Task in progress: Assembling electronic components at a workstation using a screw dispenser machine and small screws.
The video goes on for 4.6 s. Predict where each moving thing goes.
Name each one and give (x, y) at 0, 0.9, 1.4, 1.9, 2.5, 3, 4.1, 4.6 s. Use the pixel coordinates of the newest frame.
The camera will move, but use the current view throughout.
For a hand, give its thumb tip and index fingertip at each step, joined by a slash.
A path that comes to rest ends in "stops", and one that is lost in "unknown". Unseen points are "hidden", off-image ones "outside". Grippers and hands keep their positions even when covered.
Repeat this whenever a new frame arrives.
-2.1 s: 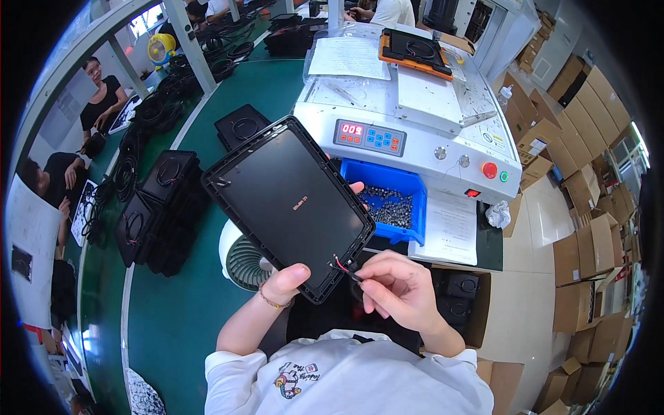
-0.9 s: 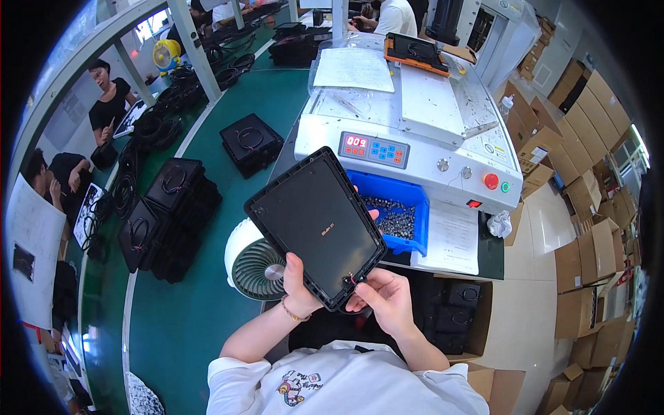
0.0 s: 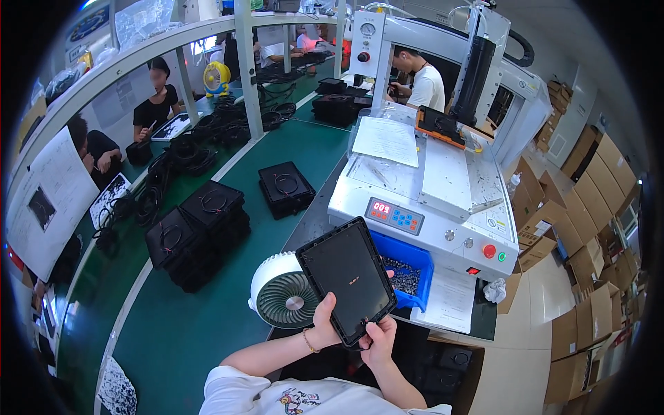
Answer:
black panel with cable: (347, 280) (232, 288) (175, 394) (172, 395) hidden hidden hidden hidden
left hand: (327, 288)/(375, 263) (172, 276)/(206, 256) (138, 395)/(147, 383) (224, 372)/(230, 358) (369, 374)/(372, 371) (360, 374)/(358, 364) (353, 366)/(358, 359) (352, 372)/(364, 360)
right hand: (367, 322)/(365, 320) (425, 333)/(408, 312) (410, 286)/(409, 285) (412, 308)/(412, 300) (457, 356)/(456, 372) (392, 264)/(396, 258) (386, 270)/(393, 276) (388, 271)/(395, 278)

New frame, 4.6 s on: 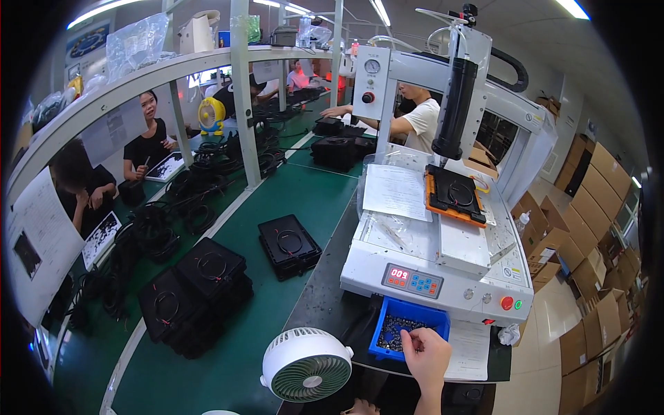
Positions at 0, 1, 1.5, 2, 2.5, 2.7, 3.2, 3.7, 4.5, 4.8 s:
black panel with cable: (455, 193) (455, 193) (455, 193) (453, 212) (399, 195) (254, 265) (117, 310) (131, 310) (146, 304) (153, 292)
black panel with cable: (211, 266) (211, 266) (211, 266) (211, 266) (211, 266) (211, 266) (211, 266) (208, 254) (204, 237) (315, 219)
left hand: outside/(376, 409) outside/(372, 414) outside/(368, 406) outside/(437, 407) (254, 274)/(277, 261) (234, 265)/(263, 250) (101, 326)/(103, 286) (120, 340)/(124, 295) (127, 334)/(133, 288) (121, 318)/(130, 269)
right hand: (405, 333)/(411, 339) (405, 331)/(411, 338) (463, 288)/(463, 282) (437, 195)/(470, 202) (382, 207)/(427, 172) (263, 296)/(297, 212) (210, 273)/(233, 226) (218, 281)/(208, 240) (225, 279)/(204, 232) (337, 265)/(342, 171)

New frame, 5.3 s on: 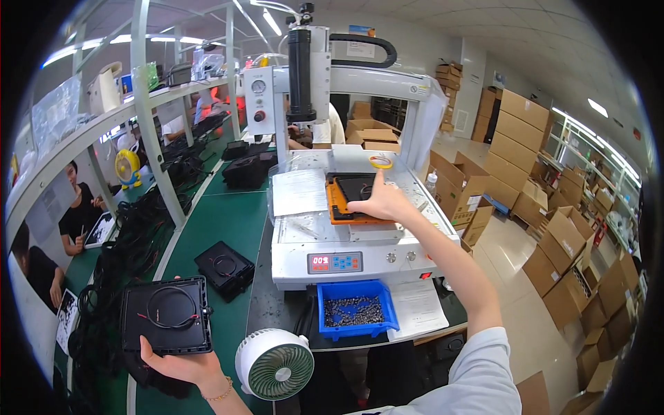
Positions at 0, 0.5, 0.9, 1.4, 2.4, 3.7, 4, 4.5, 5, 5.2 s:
black panel with cable: (166, 315) (179, 312) (236, 318) (306, 324) (310, 330) (294, 326) (298, 326) (302, 326) (311, 324) (291, 331)
left hand: (141, 334)/(146, 299) (143, 329)/(160, 289) (181, 318)/(226, 273) (251, 313)/(313, 284) (272, 320)/(331, 298) (264, 336)/(315, 291) (283, 343)/(323, 297) (290, 340)/(323, 295) (287, 331)/(327, 293) (250, 329)/(292, 299)
right hand: (348, 207)/(385, 171) (345, 195)/(378, 174) (453, 255)/(451, 244) (447, 264)/(445, 248) (445, 380)/(440, 386) (349, 366)/(354, 365) (350, 368)/(342, 353) (352, 366)/(346, 352) (355, 366)/(349, 352) (404, 314)/(373, 332)

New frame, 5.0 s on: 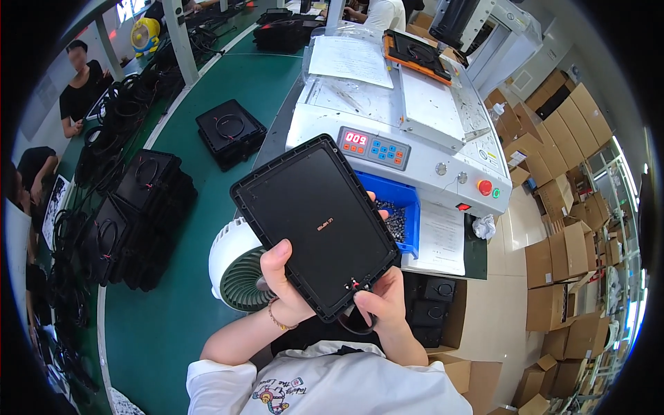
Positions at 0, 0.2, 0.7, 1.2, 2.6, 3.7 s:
black panel with cable: (315, 225) (287, 230) (175, 397) outside hidden hidden
black panel with cable: (230, 128) (230, 128) (230, 128) (230, 128) (245, 144) (320, 198)
left hand: (280, 234)/(351, 187) (227, 221)/(299, 184) (143, 409)/(154, 389) (126, 389)/(128, 379) (216, 177)/(218, 143) (319, 225)/(289, 179)
right hand: (358, 298)/(354, 276) (434, 247)/(389, 256) (409, 205)/(405, 208) (376, 227)/(373, 221) (380, 211)/(379, 203) (358, 275)/(353, 263)

